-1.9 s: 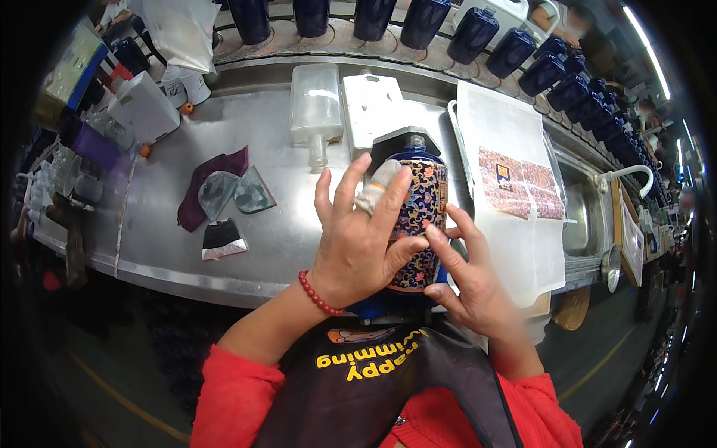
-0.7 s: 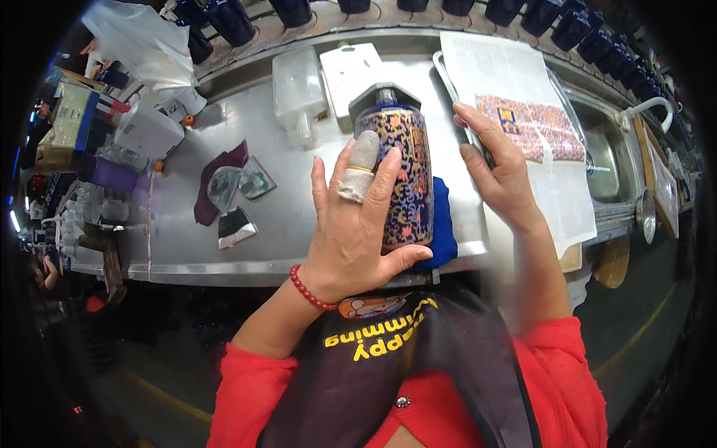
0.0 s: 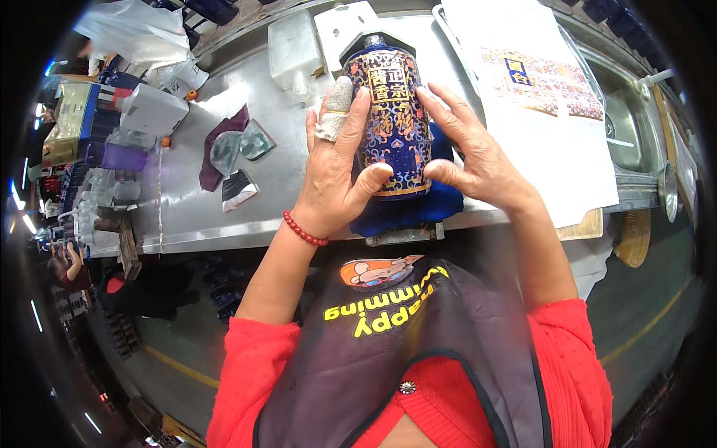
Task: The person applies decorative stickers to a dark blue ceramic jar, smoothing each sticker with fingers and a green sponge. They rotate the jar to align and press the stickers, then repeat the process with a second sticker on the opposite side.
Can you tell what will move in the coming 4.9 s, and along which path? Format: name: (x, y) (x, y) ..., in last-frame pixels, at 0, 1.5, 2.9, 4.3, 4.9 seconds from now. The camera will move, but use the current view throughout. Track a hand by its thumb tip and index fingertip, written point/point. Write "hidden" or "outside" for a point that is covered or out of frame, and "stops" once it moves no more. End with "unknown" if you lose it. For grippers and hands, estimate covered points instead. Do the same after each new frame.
flat green smoothing sponge: hidden (402, 91) hidden hidden (391, 14)
right hand: (421, 174)/(421, 93) (401, 68)/(401, 52) (415, 188)/(416, 88) (408, 123)/(412, 64) (380, 33)/(387, 21)

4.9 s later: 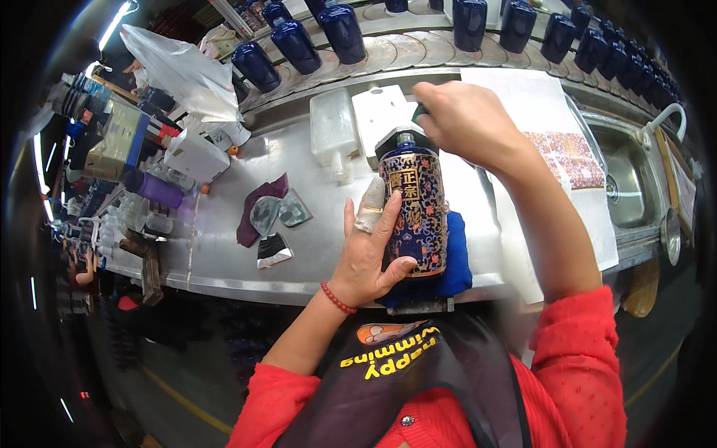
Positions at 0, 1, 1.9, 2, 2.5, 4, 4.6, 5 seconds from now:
left hand: (418, 266)/(397, 194) (405, 269)/(423, 242) (427, 293)/(418, 239) (428, 296)/(421, 243) (435, 295)/(407, 214) (449, 246)/(401, 158) (451, 236)/(404, 155) (444, 265)/(388, 174)
right hand: (410, 132)/(417, 119) (440, 278)/(445, 229) (438, 273)/(442, 230) (439, 273)/(442, 230) (438, 275)/(440, 232) stops

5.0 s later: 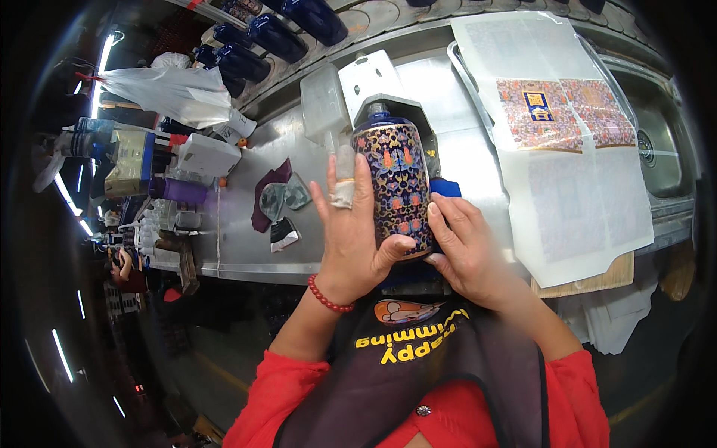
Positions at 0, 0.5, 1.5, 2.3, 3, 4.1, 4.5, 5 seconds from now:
flat green smoothing sponge: hidden hidden hidden hidden hidden (403, 273) (403, 234) (390, 195)
left hand: (426, 247)/(359, 152) (439, 269)/(373, 173) (423, 294)/(398, 221) (417, 292)/(394, 231) (424, 292)/(407, 238) (421, 252)/(359, 190) (424, 254)/(358, 189) (428, 255)/(361, 189)
right hand: (436, 257)/(431, 209) (432, 257)/(431, 204) (431, 255)/(421, 201) (436, 263)/(419, 223) (444, 256)/(429, 224) (415, 251)/(408, 245) (410, 218)/(411, 205) (410, 209)/(404, 201)

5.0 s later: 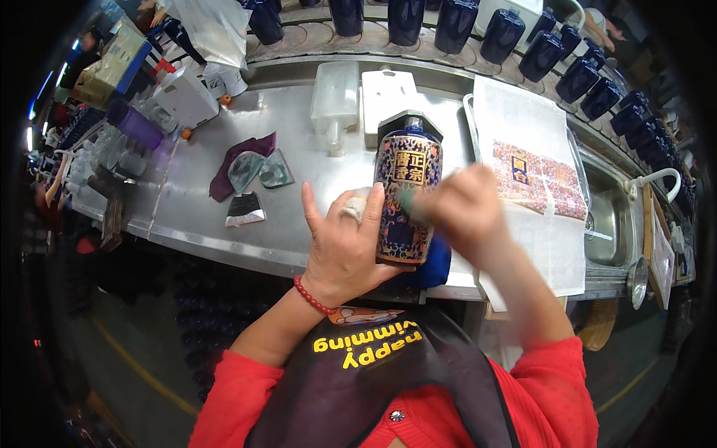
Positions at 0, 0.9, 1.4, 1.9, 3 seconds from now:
flat green smoothing sponge: (408, 200) (402, 205) (440, 130) (437, 142) (445, 258)
left hand: (406, 266)/(373, 186) (408, 261)/(377, 187) (413, 275)/(418, 197) (393, 180)/(380, 123) (395, 272)/(365, 205)
right hand: (420, 218)/(423, 209) (409, 202)/(402, 189) (436, 129)/(444, 116) (430, 139)/(426, 126) (443, 254)/(446, 242)

